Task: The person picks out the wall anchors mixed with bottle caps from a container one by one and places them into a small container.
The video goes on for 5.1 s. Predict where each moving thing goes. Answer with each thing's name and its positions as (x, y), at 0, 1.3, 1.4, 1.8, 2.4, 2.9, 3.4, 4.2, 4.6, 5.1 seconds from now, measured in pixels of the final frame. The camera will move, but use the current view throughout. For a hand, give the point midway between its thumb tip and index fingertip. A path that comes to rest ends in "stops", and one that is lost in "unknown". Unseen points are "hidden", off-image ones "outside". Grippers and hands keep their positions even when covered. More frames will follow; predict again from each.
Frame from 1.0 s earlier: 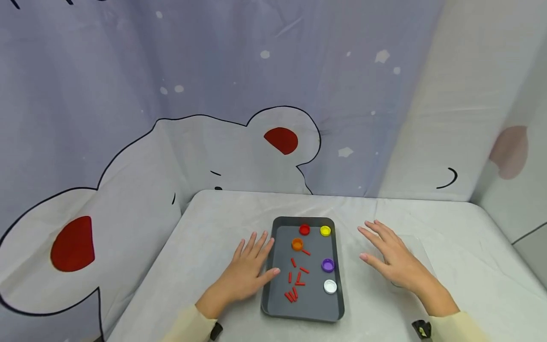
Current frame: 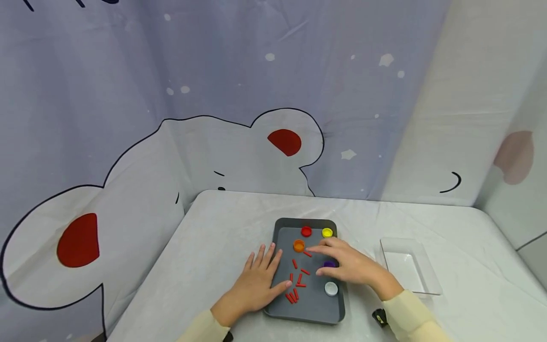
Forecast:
red wall anchor: (305, 272) (305, 272) (305, 272) (307, 272) (308, 271) (308, 264) (336, 257) (393, 252) (408, 255) (411, 254)
right hand: (309, 260) (302, 272) (302, 272) (302, 272) (303, 272) (303, 264) (330, 257) (387, 254) (402, 257) (406, 256)

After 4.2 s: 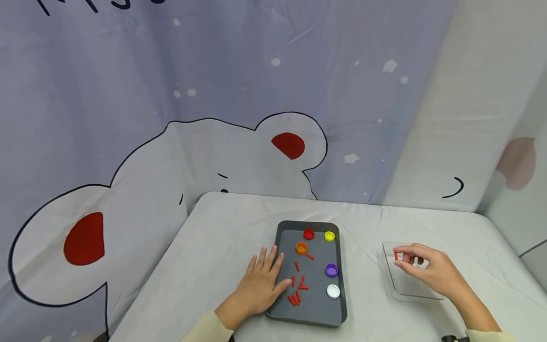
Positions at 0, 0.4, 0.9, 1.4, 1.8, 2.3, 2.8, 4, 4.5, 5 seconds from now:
red wall anchor: (396, 256) (410, 258) (414, 258) (406, 275) stops
red wall anchor: (297, 266) (297, 266) (297, 266) (297, 266) (297, 266) (297, 266) (297, 266) (297, 266) (297, 266) (309, 261)
right hand: (390, 257) (405, 260) (408, 259) (408, 258) (381, 254) (342, 252) (314, 257) (292, 265) (292, 264) (305, 262)

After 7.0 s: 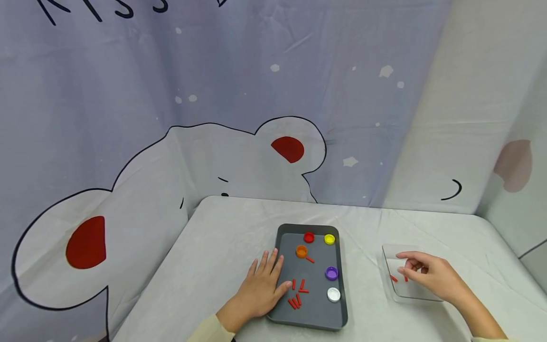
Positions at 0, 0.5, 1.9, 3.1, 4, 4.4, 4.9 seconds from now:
right hand: (393, 261) (352, 260) (307, 262) (308, 260) (308, 261) (310, 261) (308, 256)

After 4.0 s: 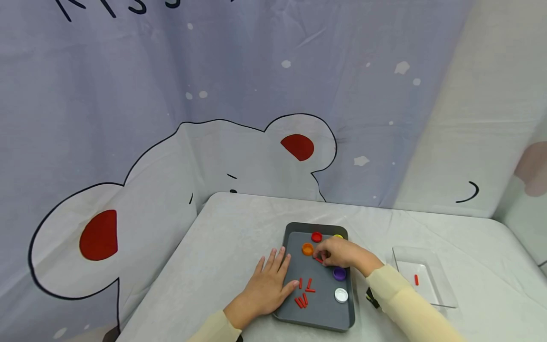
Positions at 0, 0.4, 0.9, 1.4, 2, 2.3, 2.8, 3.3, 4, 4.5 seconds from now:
red wall anchor: (318, 259) (319, 259) (319, 254) (346, 252) (394, 255) (413, 260) (432, 264) (422, 278) stops
right hand: (316, 260) (318, 260) (315, 255) (341, 253) (387, 256) (406, 260) (425, 264) (428, 262) (387, 267) (344, 278)

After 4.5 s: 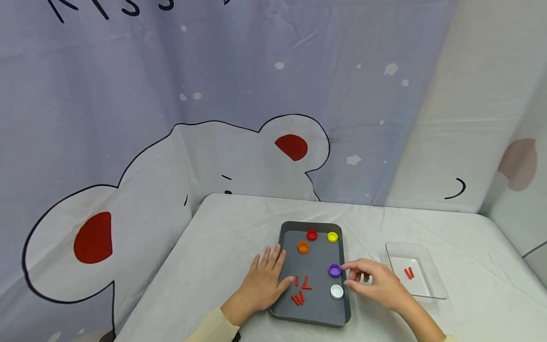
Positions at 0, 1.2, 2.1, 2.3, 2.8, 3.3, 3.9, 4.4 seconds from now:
red wall anchor: (302, 296) (302, 296) (302, 296) (303, 295) (310, 288) (344, 276) (390, 265) (405, 260)
right hand: (339, 275) (298, 295) (297, 297) (298, 297) (306, 288) (338, 276) (386, 266) (402, 261)

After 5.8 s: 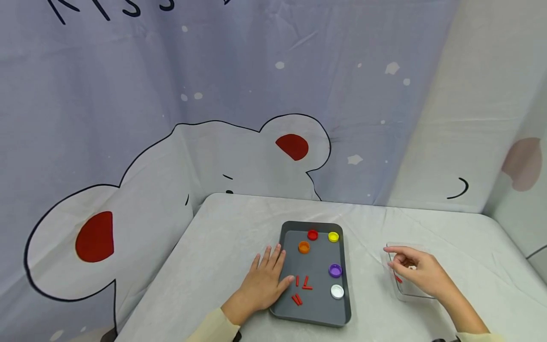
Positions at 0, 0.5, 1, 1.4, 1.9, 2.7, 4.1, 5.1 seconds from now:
red wall anchor: (299, 299) (299, 299) (299, 299) (299, 299) (299, 299) (299, 298) (380, 266) (409, 257)
right hand: (381, 255) (335, 268) (306, 285) (295, 294) (295, 297) (296, 298) (375, 267) (405, 257)

